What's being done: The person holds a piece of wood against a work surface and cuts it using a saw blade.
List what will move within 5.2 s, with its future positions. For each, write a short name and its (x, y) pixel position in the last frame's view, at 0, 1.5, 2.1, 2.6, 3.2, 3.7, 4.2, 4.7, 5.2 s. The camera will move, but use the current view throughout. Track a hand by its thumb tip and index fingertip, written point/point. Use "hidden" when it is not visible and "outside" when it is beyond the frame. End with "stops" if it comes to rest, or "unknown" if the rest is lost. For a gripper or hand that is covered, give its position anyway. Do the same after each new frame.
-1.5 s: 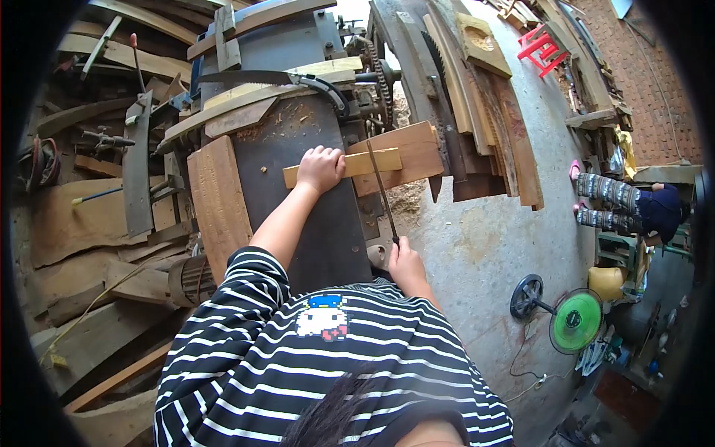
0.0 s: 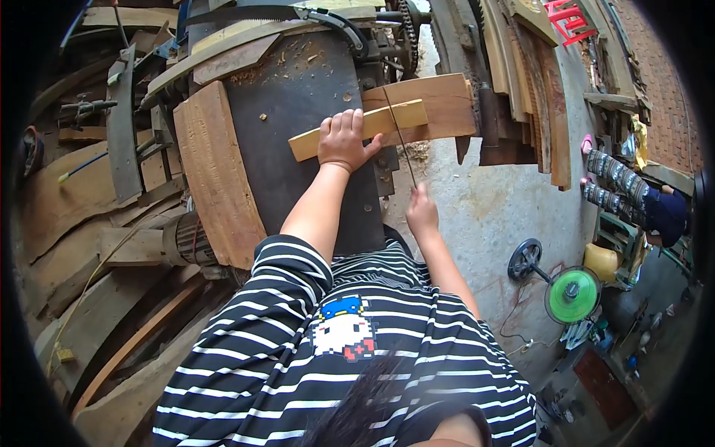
thin dark hacksaw blade: (400, 139) (398, 135) (403, 143) (409, 168) (408, 169) (405, 160) (393, 126) (386, 108) (385, 102)
right hand: (413, 189)/(415, 189) (407, 183)/(409, 182) (416, 190)/(416, 190) (417, 212)/(419, 212) (416, 211)/(417, 208) (411, 203)/(412, 201) (402, 173)/(405, 171) (403, 157)/(405, 157) (399, 153)/(400, 151)

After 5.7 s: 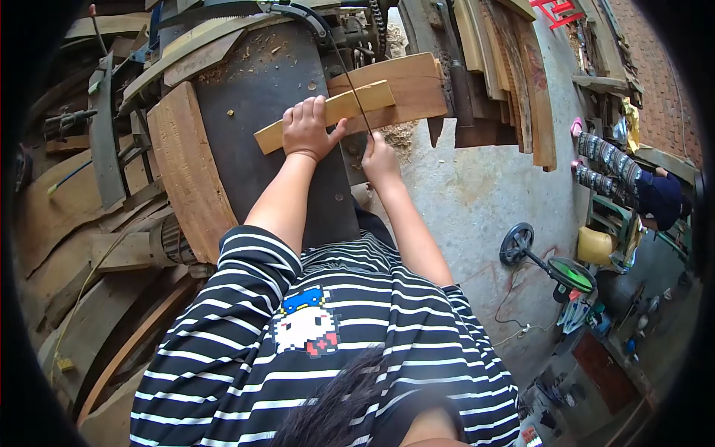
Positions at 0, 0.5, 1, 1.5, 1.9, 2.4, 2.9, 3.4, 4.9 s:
thin dark hacksaw blade: (352, 88) (357, 92) (363, 100) (350, 84) (359, 96) (352, 89) (354, 95) (363, 116) (380, 146)
right hand: (370, 141)/(371, 139) (370, 145)/(372, 142) (371, 149)/(370, 148) (372, 132)/(372, 130) (372, 147)/(371, 145) (374, 144)/(374, 140) (374, 147)/(375, 148) (382, 161)/(382, 159) (393, 188)/(391, 185)

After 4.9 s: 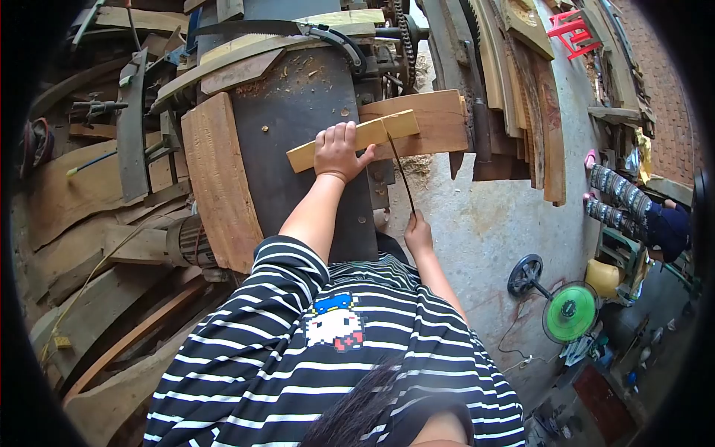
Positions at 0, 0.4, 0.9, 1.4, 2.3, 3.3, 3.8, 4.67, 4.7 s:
thin dark hacksaw blade: (402, 174) (397, 159) (396, 153) (397, 152) (393, 134) (388, 125) (390, 132) (404, 164) (403, 160)
right hand: (412, 214)/(410, 212) (403, 201)/(403, 197) (405, 196)/(403, 196) (406, 198)/(406, 196) (398, 178)/(398, 181) (396, 176)/(394, 178) (403, 179)/(403, 181) (414, 205)/(413, 207) (413, 205)/(413, 207)

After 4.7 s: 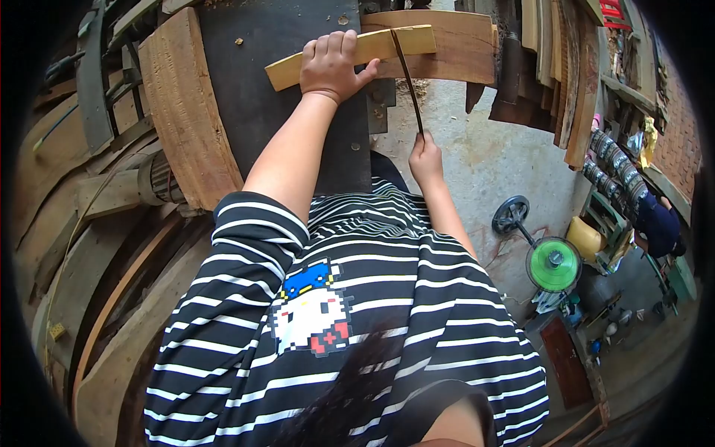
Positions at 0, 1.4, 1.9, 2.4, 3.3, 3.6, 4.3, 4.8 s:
thin dark hacksaw blade: (409, 82) (404, 67) (405, 89) (402, 77) (462, 135) (460, 152) (452, 162) (435, 101)
right hand: (416, 133)/(415, 135) (410, 114)/(409, 114) (408, 138)/(407, 138) (407, 129)/(407, 128) (446, 178)/(444, 175) (440, 192)/(439, 187) (442, 203)/(441, 199) (440, 162)/(439, 159)

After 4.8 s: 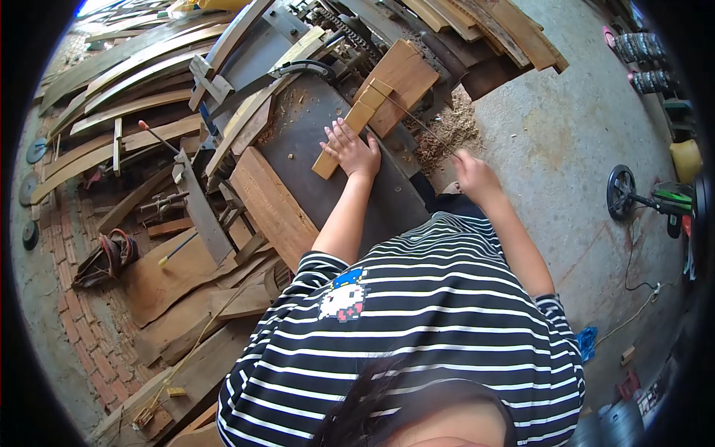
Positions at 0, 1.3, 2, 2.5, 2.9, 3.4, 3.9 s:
thin dark hacksaw blade: (416, 120) (406, 129) (402, 120) (366, 101) (411, 137) (435, 144) (364, 100)
right hand: (454, 159)/(457, 159) (434, 164)/(437, 165) (430, 152)/(432, 152) (401, 128)/(404, 129) (436, 158)/(439, 157) (464, 177)/(468, 179) (399, 126)/(403, 127)

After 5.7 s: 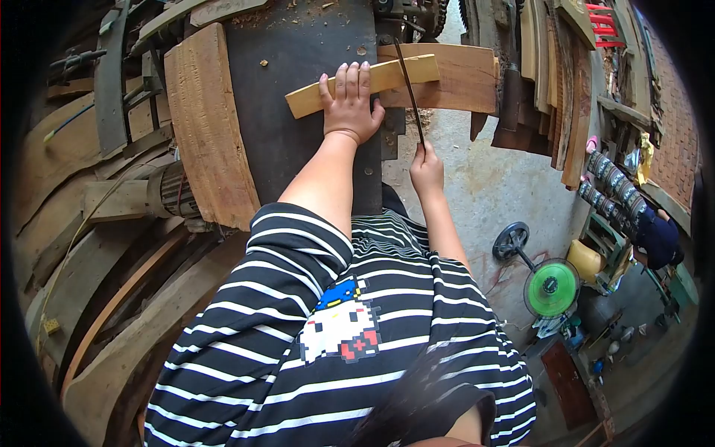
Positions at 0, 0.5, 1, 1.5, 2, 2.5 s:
thin dark hacksaw blade: (411, 94) (409, 95) (405, 77) (399, 56) (402, 64) (412, 104)
right hand: (417, 143)/(417, 143) (412, 140)/(412, 139) (412, 129)/(411, 130) (409, 110)/(409, 109) (411, 119)/(411, 119) (414, 146)/(413, 145)

